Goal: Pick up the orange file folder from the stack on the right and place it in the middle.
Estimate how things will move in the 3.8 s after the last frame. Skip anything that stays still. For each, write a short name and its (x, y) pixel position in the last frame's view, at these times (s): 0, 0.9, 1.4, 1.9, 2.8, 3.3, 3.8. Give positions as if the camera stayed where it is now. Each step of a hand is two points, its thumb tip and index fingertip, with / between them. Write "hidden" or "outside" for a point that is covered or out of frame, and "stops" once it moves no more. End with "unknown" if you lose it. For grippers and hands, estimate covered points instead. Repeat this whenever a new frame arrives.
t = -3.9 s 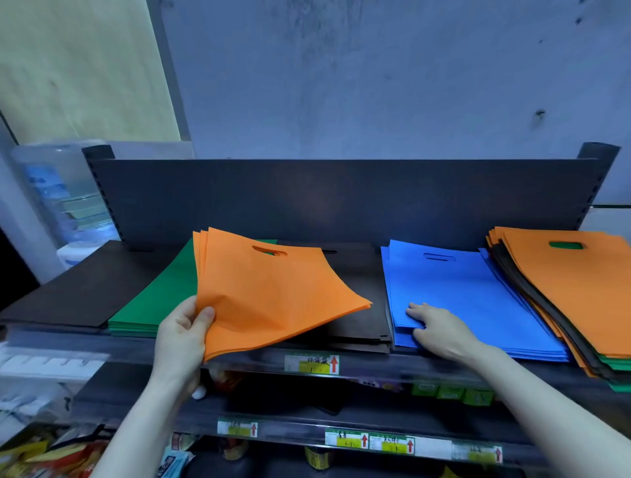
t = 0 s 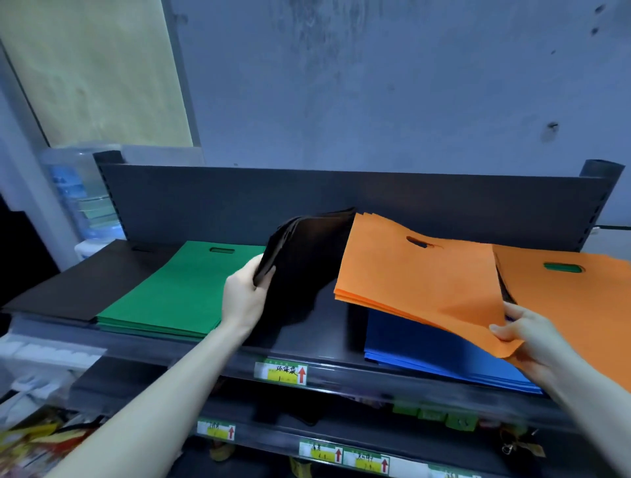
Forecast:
bunch of orange bag-style folders: (424, 281) (305, 306) stops
bunch of black bag-style folders: (301, 261) (158, 199) (144, 242) (133, 277) (153, 285) (136, 284) (136, 284)
left hand: (270, 268)/(271, 260) (67, 185)/(66, 199) unknown
right hand: (490, 341)/(479, 311) (333, 315)/(338, 306) (211, 280)/(216, 260) (105, 275)/(131, 275) (115, 296)/(123, 286) (163, 293)/(175, 270) (285, 320)/(309, 296)

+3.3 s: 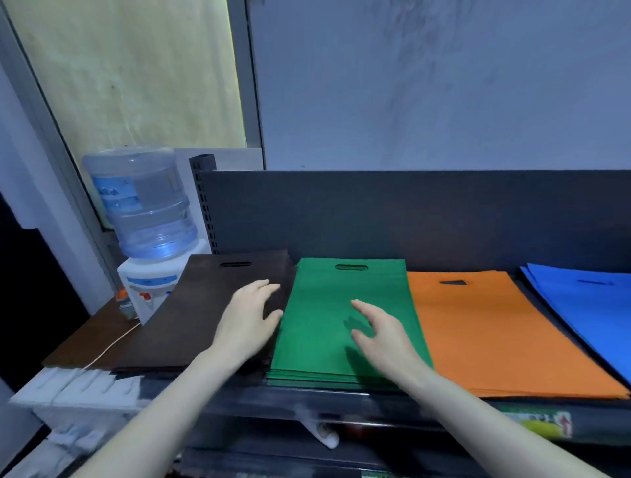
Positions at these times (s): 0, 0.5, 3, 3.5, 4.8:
bunch of orange bag-style folders: outside outside outside outside (516, 322)
left hand: (279, 309)/(276, 282) (475, 339)/(474, 307) outside outside (503, 384)/(486, 345)
right hand: (354, 331)/(352, 299) (579, 365)/(580, 329) outside outside (558, 378)/(528, 357)

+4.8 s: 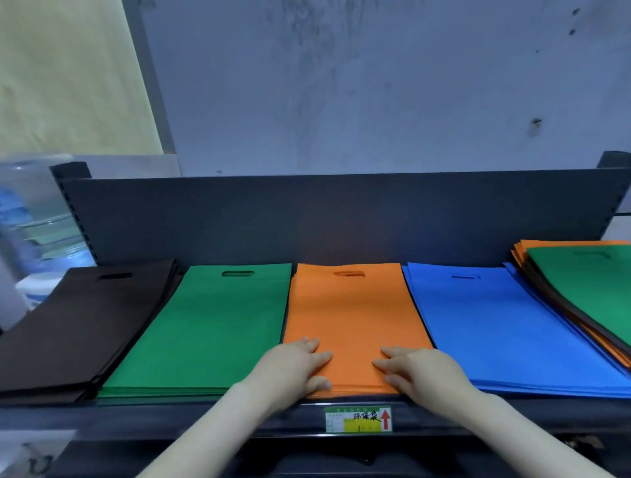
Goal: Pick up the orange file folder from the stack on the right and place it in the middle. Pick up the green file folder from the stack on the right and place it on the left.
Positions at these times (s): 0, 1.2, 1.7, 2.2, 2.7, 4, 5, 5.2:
bunch of green bag-style folders: (601, 286) (601, 286) (596, 315) (597, 301) (579, 324) (421, 319) (221, 328) (221, 327)
left hand: (332, 382)/(333, 344) outside outside outside (625, 359)/outside (387, 368)/(393, 339) (147, 345)/(144, 321) (153, 345)/(148, 322)
right hand: (382, 372)/(365, 354) outside outside outside outside (537, 354)/(525, 329) (268, 362)/(272, 330) (265, 354)/(272, 322)

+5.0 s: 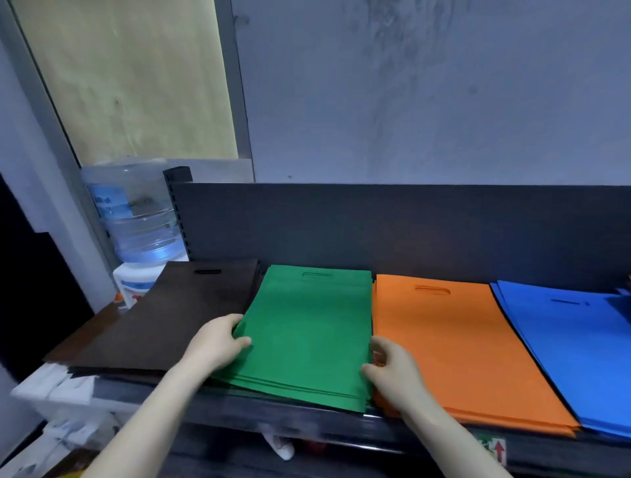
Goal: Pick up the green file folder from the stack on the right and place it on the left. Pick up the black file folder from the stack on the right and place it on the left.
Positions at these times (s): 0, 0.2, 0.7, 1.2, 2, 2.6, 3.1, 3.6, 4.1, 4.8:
bunch of green bag-style folders: (308, 330) (307, 329) (303, 324) (321, 323) stops
left hand: (249, 341)/(243, 317) (254, 341)/(245, 318) (296, 356)/(280, 322) (362, 338)/(361, 311) outside outside outside outside outside outside
right hand: (365, 372)/(363, 339) (359, 363)/(361, 331) (355, 358)/(363, 322) (446, 363)/(436, 325) outside outside outside outside outside outside

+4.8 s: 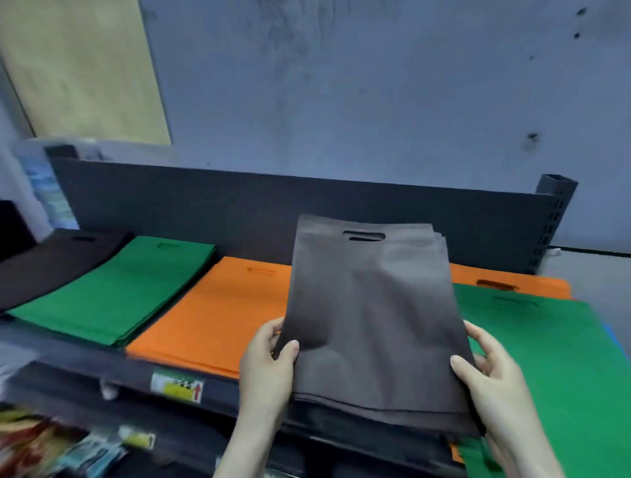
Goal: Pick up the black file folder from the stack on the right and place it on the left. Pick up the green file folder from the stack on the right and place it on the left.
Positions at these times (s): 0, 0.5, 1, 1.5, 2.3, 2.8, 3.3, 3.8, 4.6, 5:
bunch of black bag-style folders: (375, 320) (235, 307) (31, 330) outside outside (17, 273) (2, 265) (2, 265) hidden hidden
left hand: (292, 346)/(298, 320) (123, 351)/(120, 330) outside outside outside outside outside (47, 278)/(71, 257) (243, 372)/(285, 320) (355, 334)/(385, 300)
right hand: (451, 364)/(448, 327) (292, 343)/(282, 313) (76, 361)/(74, 330) (21, 333)/(14, 307) (23, 280)/(31, 260) (22, 293)/(51, 278) (21, 289)/(49, 274) (60, 309)/(97, 286) (289, 437)/(339, 386) (453, 431)/(491, 381)

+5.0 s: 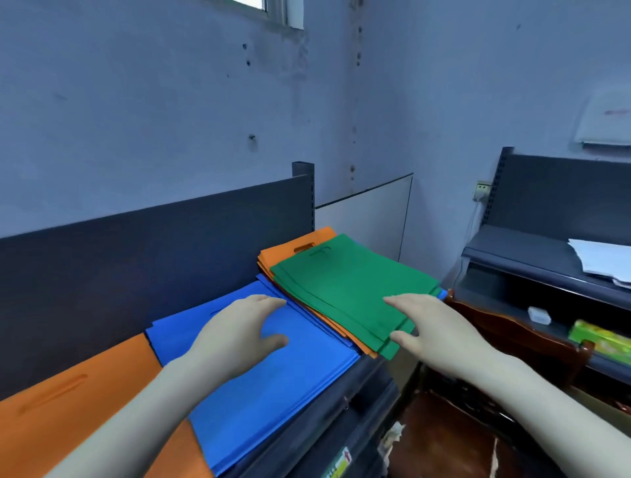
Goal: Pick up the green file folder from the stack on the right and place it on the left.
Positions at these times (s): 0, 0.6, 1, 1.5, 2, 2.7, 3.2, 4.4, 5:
bunch of green bag-style folders: (355, 286) (355, 286) (362, 298) (364, 295) (364, 282) (330, 299) (321, 301) (328, 268) (285, 276)
left hand: (291, 330)/(289, 289) (292, 278)/(284, 260) (297, 275)/(281, 259) (291, 278)/(266, 263) (293, 270)/(295, 274) (277, 287)/(269, 277) (263, 297)/(261, 292) (279, 281)/(275, 289) (257, 328)/(247, 320)
right hand: (386, 327)/(378, 287) (375, 285)/(366, 261) (373, 262)/(368, 248) (365, 255)/(363, 252) (368, 245)/(362, 240) (363, 263)/(353, 257) (357, 265)/(355, 266) (350, 250)/(344, 242) (315, 271)/(303, 258)

